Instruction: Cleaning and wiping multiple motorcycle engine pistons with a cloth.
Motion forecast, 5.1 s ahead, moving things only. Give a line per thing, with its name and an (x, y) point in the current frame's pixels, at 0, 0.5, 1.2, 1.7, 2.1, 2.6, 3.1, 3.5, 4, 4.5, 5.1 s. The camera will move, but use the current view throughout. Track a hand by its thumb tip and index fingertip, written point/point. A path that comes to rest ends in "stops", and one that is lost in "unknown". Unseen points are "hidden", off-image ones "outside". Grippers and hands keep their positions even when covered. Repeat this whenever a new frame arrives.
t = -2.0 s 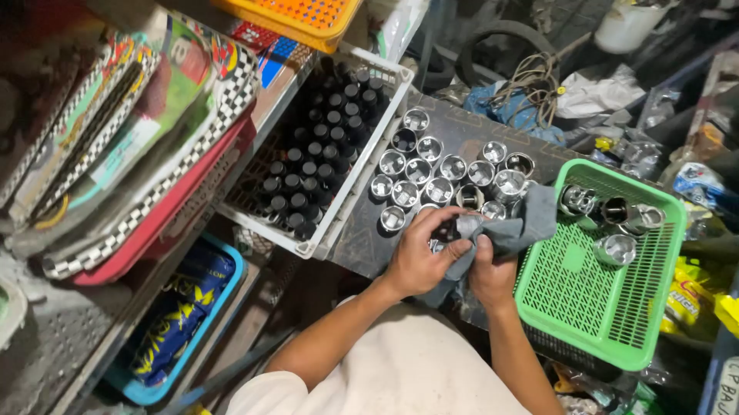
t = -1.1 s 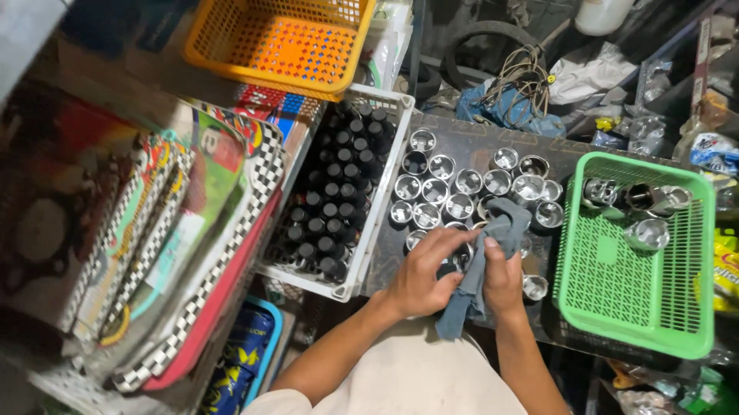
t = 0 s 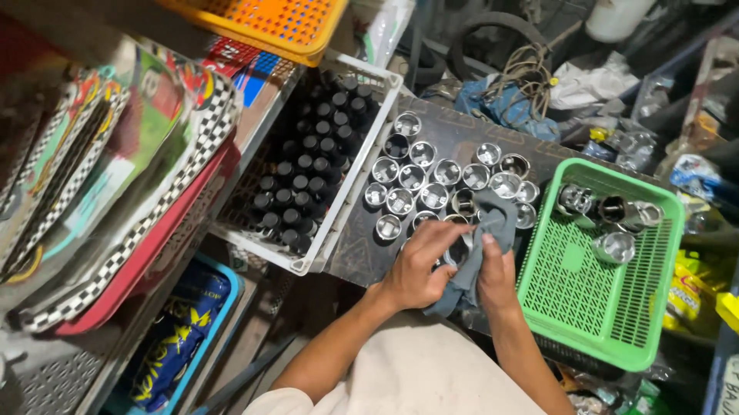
grey-blue cloth: (485, 236) (463, 220) (431, 229) (465, 225) (459, 270) (457, 287) (447, 296) (470, 226) (431, 310) (446, 308) (485, 272)
small silver piston: (455, 249) (412, 233) (387, 236) (415, 237) (437, 248) (444, 261) (426, 260) (399, 237) (398, 247) (428, 239) (447, 211)
left hand: (461, 263)/(469, 226) (423, 251)/(420, 207) (400, 257)/(400, 212) (431, 260)/(420, 211) (449, 265)/(448, 223) (449, 280)/(462, 242) (435, 289)/(443, 241) (430, 272)/(403, 209) (421, 269)/(411, 217) (437, 253)/(445, 220) (435, 190)/(458, 191)
right hand: (489, 238)/(480, 224) (441, 236)/(439, 229) (427, 229)/(419, 220) (451, 235)/(447, 228) (477, 234)/(459, 222) (479, 256)/(471, 241) (448, 261)/(452, 238) (459, 227)/(472, 202) (418, 273)/(412, 269) (442, 294)/(426, 263) (512, 250)/(512, 233)

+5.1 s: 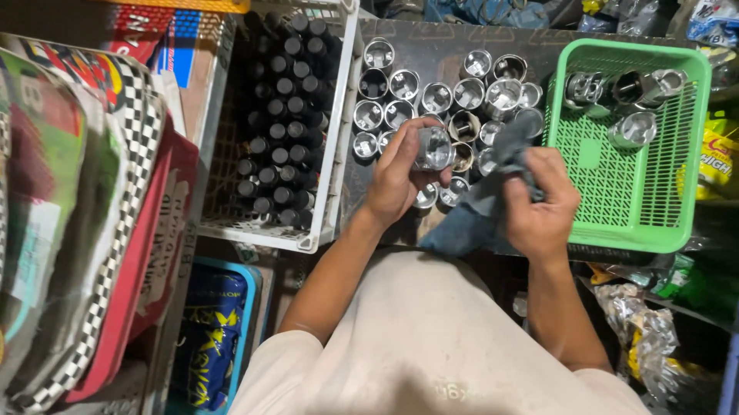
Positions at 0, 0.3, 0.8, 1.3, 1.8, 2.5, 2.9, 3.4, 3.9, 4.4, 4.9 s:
grey-blue cloth: (485, 202) (445, 180) (427, 212) (426, 198) (454, 232) (454, 195) (451, 224) (499, 225) (486, 187) (475, 190) (496, 181)
small silver piston: (432, 149) (426, 176) (409, 172) (418, 174) (450, 185) (433, 162) (449, 162) (455, 166) (450, 168) (446, 166) (465, 162)
left hand: (413, 130)/(438, 123) (400, 139)/(443, 154) (403, 158)/(421, 165) (413, 147)/(420, 168) (449, 148)/(447, 178) (410, 145)/(434, 137) (459, 187)/(452, 132) (473, 187)/(456, 139) (471, 185)/(447, 138) (466, 196)/(457, 142) (485, 192)/(486, 135)
right hand: (509, 171)/(505, 154) (437, 205)/(440, 192) (436, 174)/(429, 168) (415, 201)/(417, 196) (450, 210)/(451, 208) (474, 171)/(462, 164) (458, 190)/(445, 179) (532, 201)/(518, 184) (496, 175)/(493, 154) (464, 178)/(474, 173) (489, 166)/(497, 147)

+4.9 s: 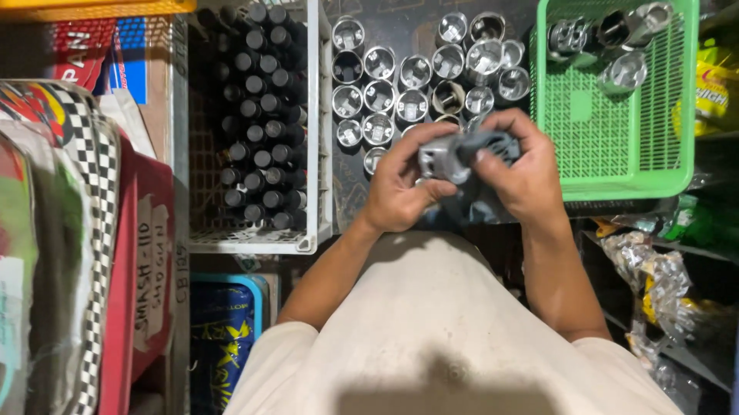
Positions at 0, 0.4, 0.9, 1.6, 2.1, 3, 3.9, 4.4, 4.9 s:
grey-blue cloth: (479, 173) (478, 180) (464, 175) (470, 166) (527, 170) (572, 152) (453, 158) (440, 177) (510, 172)
small silver piston: (442, 160) (445, 160) (433, 156) (443, 136) (509, 131) (551, 125) (433, 127) (411, 145) (455, 142)
left hand: (467, 191)/(461, 128) (473, 185)/(459, 129) (457, 184)/(445, 129) (452, 146)/(444, 109) (525, 151)/(511, 98) (560, 136)/(543, 103) (430, 148)/(432, 106) (405, 158)/(416, 120) (459, 170)/(444, 119)
right hand: (469, 159)/(477, 136) (466, 165)/(466, 135) (458, 174)/(457, 139) (460, 175)/(457, 151) (531, 146)/(524, 129) (575, 133)/(566, 106) (453, 151)/(453, 98) (429, 172)/(453, 116) (539, 137)/(534, 125)

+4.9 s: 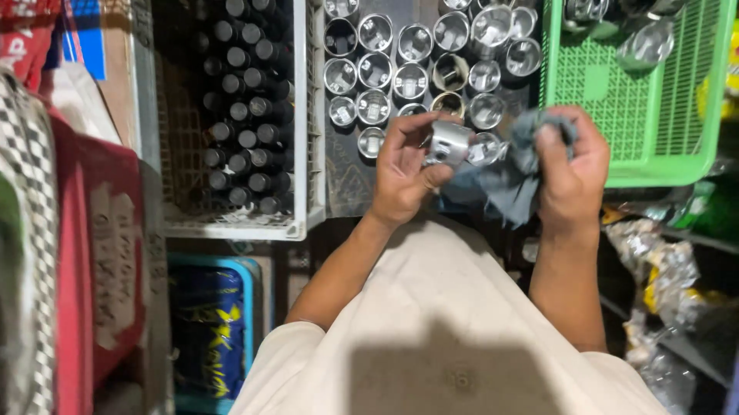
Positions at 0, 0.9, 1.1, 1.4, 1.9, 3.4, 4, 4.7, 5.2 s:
grey-blue cloth: (510, 173) (473, 187) (446, 196) (395, 177) (430, 146) (437, 119) (504, 98) (488, 163) (399, 151)
small silver piston: (448, 144) (449, 185) (419, 201) (364, 181) (402, 159) (413, 137) (484, 135) (462, 127) (384, 151)
left hand: (451, 176)/(436, 118) (481, 208)/(468, 145) (417, 221)/(431, 158) (373, 191)/(387, 140) (418, 175)/(406, 110) (451, 168)/(410, 108) (499, 174)/(469, 97) (487, 163)/(454, 89) (370, 155)/(392, 113)
right hand: (544, 136)/(540, 122) (470, 167)/(451, 131) (446, 173)/(418, 131) (386, 168)/(418, 129) (426, 169)/(426, 122) (447, 207)/(442, 113) (524, 199)/(507, 102) (517, 189)/(495, 109) (399, 214)/(402, 127)

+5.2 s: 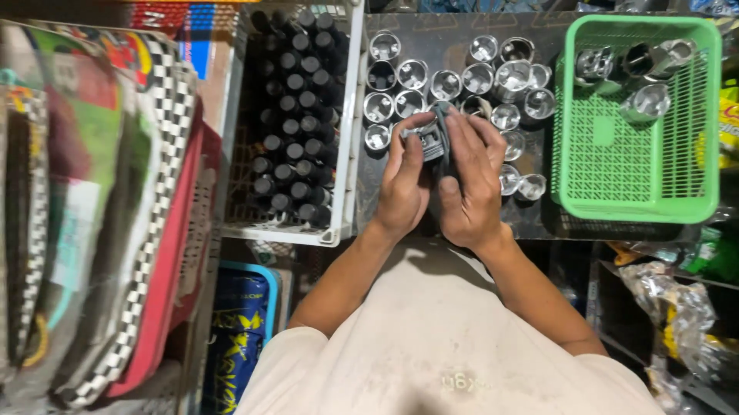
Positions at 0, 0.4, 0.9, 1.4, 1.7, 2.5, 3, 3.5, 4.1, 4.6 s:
grey-blue cloth: (443, 133) (447, 131) (507, 125) (515, 121) (473, 118) (476, 111) (518, 167) (625, 174) (625, 181) (577, 163)
small silver piston: (425, 142) (432, 157) (474, 149) (476, 145) (448, 147) (450, 141) (502, 118) (695, 96) (669, 106) (669, 106)
left hand: (414, 142)/(433, 113) (428, 152)/(439, 134) (487, 144)/(488, 125) (487, 139)/(494, 118) (461, 142)/(464, 121) (438, 134)/(453, 104) (532, 109)/(519, 86) (720, 109)/(714, 93) (693, 116)/(695, 94) (539, 135)/(545, 126)
right hand: (440, 185)/(445, 116) (443, 188)/(451, 120) (499, 181)/(508, 116) (504, 193)/(512, 123) (461, 182)/(474, 114) (459, 173)/(472, 118) (513, 160)/(529, 125) (703, 135)/(715, 110) (688, 144)/(698, 122) (607, 122)/(597, 115)

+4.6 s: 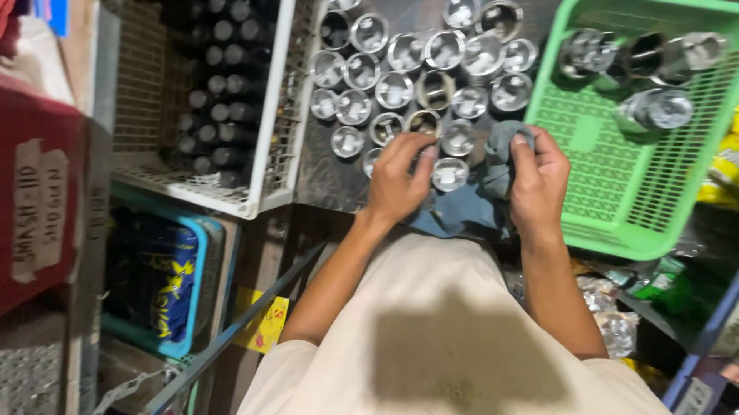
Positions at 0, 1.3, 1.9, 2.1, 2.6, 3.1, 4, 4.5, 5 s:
grey-blue cloth: (479, 184) (404, 175) (382, 149) (361, 156) (352, 179) (380, 193) (368, 188) (351, 195) (275, 228)
large silver piston: (484, 55) (410, 132) (418, 137) (408, 130) (388, 150) (406, 185) (394, 181) (372, 207) (363, 175)
left hand: (432, 150)/(437, 140) (344, 151)/(353, 110) (383, 189)/(356, 120) (363, 189)/(332, 113) (316, 205)/(276, 131) (317, 244)/(317, 155) (324, 251)/(313, 163) (286, 250)/(248, 189) (257, 225)/(246, 159)
right hand: (521, 139)/(513, 127) (428, 124)/(425, 106) (383, 173)/(372, 125) (357, 214)/(356, 143) (356, 188)/(353, 181) (364, 185)/(362, 196) (349, 197)/(344, 177) (356, 199)/(329, 198) (281, 245)/(271, 189)

